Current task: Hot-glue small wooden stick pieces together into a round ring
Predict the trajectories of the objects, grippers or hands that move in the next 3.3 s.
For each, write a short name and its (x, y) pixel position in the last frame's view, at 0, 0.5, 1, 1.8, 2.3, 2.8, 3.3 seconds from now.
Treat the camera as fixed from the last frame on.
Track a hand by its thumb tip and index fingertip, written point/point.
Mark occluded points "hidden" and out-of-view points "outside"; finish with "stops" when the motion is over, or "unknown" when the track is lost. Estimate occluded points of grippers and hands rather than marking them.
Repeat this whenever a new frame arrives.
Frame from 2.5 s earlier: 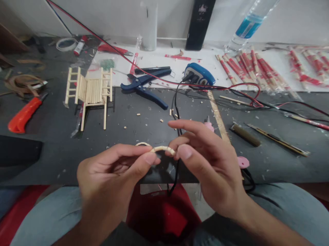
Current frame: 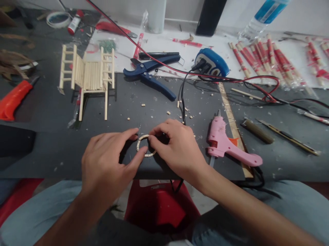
short wooden stick piece: hidden hidden hidden hidden (157, 136) (198, 143) (196, 140)
left hand: (138, 143)/(138, 131) (126, 119)/(130, 114) (139, 138)/(140, 138) (133, 136)/(137, 135) (151, 133)/(151, 131) (183, 149)/(204, 145) (198, 140)/(195, 140)
right hand: (151, 136)/(148, 138) (153, 136)/(149, 140) (152, 135)/(149, 139) (151, 136)/(145, 133) (167, 143)/(154, 138) (205, 148)/(197, 151) (237, 155)/(260, 182)

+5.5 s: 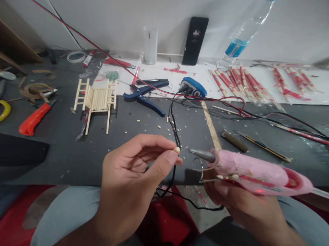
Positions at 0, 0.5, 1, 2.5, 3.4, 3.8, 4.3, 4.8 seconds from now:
pink hot glue gun: hidden (247, 167) (253, 172) (241, 162) (248, 168) (251, 171) (244, 170) (243, 171)
short wooden stick piece: (177, 150) (174, 147) (177, 145) (168, 139) (169, 140) (176, 144) stops
left hand: (175, 149)/(177, 147) (170, 146)/(171, 146) (173, 146)/(176, 144) (166, 140)/(165, 139) (167, 139)/(167, 138) (173, 145)/(175, 143) (170, 144)/(176, 140) (169, 144)/(176, 140)

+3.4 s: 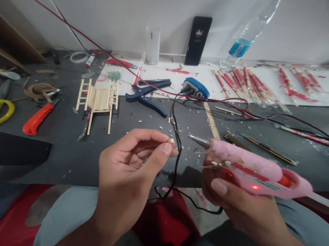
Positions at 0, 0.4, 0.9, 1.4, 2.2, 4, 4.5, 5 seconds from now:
pink hot glue gun: hidden (254, 174) (241, 173) (240, 173) (237, 171) (243, 183) hidden hidden
short wooden stick piece: (171, 141) (179, 146) (178, 145) (179, 145) (181, 147) (179, 148) (183, 150) (184, 153)
left hand: (169, 141)/(170, 140) (175, 148)/(177, 146) (173, 145)/(178, 142) (172, 146)/(179, 143) (169, 144)/(177, 146) (168, 144)/(176, 146) (175, 144)/(181, 147) (181, 145)/(186, 151)

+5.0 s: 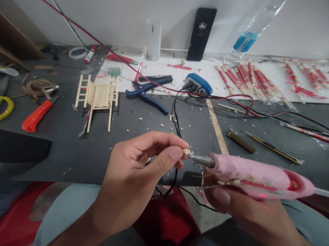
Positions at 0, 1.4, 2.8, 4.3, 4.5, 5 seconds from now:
pink hot glue gun: (256, 177) hidden (199, 138) stops
curved arc of glued wooden pieces: hidden (144, 142) hidden (197, 151) (195, 152) (192, 153)
short wooden stick piece: (187, 152) (125, 132) (120, 145) (187, 153) (186, 152) (184, 151)
left hand: (184, 144)/(189, 149) (127, 126)/(125, 125) (125, 148)/(116, 146) (184, 150)/(184, 150) (183, 151)/(182, 150) (181, 151)/(180, 150)

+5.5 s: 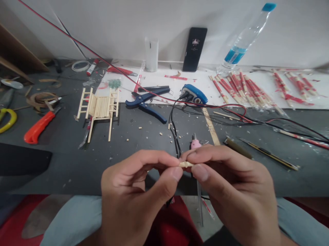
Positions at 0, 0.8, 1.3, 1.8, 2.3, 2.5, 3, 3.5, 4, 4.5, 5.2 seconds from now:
curved arc of glued wooden pieces: (189, 165) (184, 163) (181, 158) (179, 161) (180, 160) (179, 159) (179, 156) (179, 164) (183, 169) (186, 172) (184, 173)
short wooden stick piece: (182, 164) (179, 163) (172, 157) (175, 161) (176, 161) (175, 161) (173, 161) (175, 165) hidden hidden hidden
left hand: (176, 165)/(181, 166) (175, 164)/(181, 165) (171, 156)/(171, 158) (171, 163)/(174, 164) (167, 162)/(176, 165) (165, 163)/(174, 165) (158, 160)/(168, 163) (167, 175)/(173, 175) (172, 180)/(181, 177) (162, 182)/(182, 180) (190, 180)/(185, 179)
right hand: (188, 163)/(192, 163) (183, 160)/(184, 159) (176, 162)/(182, 158) (175, 161)/(180, 162) (177, 162)/(182, 164) (176, 160)/(181, 163) (184, 164)/(182, 153) (178, 171)/(183, 166) (191, 175)/(181, 169) (189, 178)/(181, 172) (191, 170)/(187, 178)

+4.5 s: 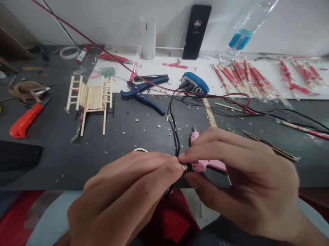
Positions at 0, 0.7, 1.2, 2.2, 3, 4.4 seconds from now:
curved arc of glued wooden pieces: (185, 167) (184, 168) (183, 167) (185, 168) (186, 168) (178, 151)
left hand: (158, 178)/(181, 175) (190, 176)/(184, 174) (187, 174)/(182, 176) (183, 169)/(178, 174) (173, 160)/(181, 175) (154, 153)/(163, 153)
right hand: (189, 172)/(180, 166) (191, 164)/(187, 172) (191, 164)/(189, 173) (191, 167)/(193, 177) (190, 165)/(194, 176) (189, 174)/(213, 184)

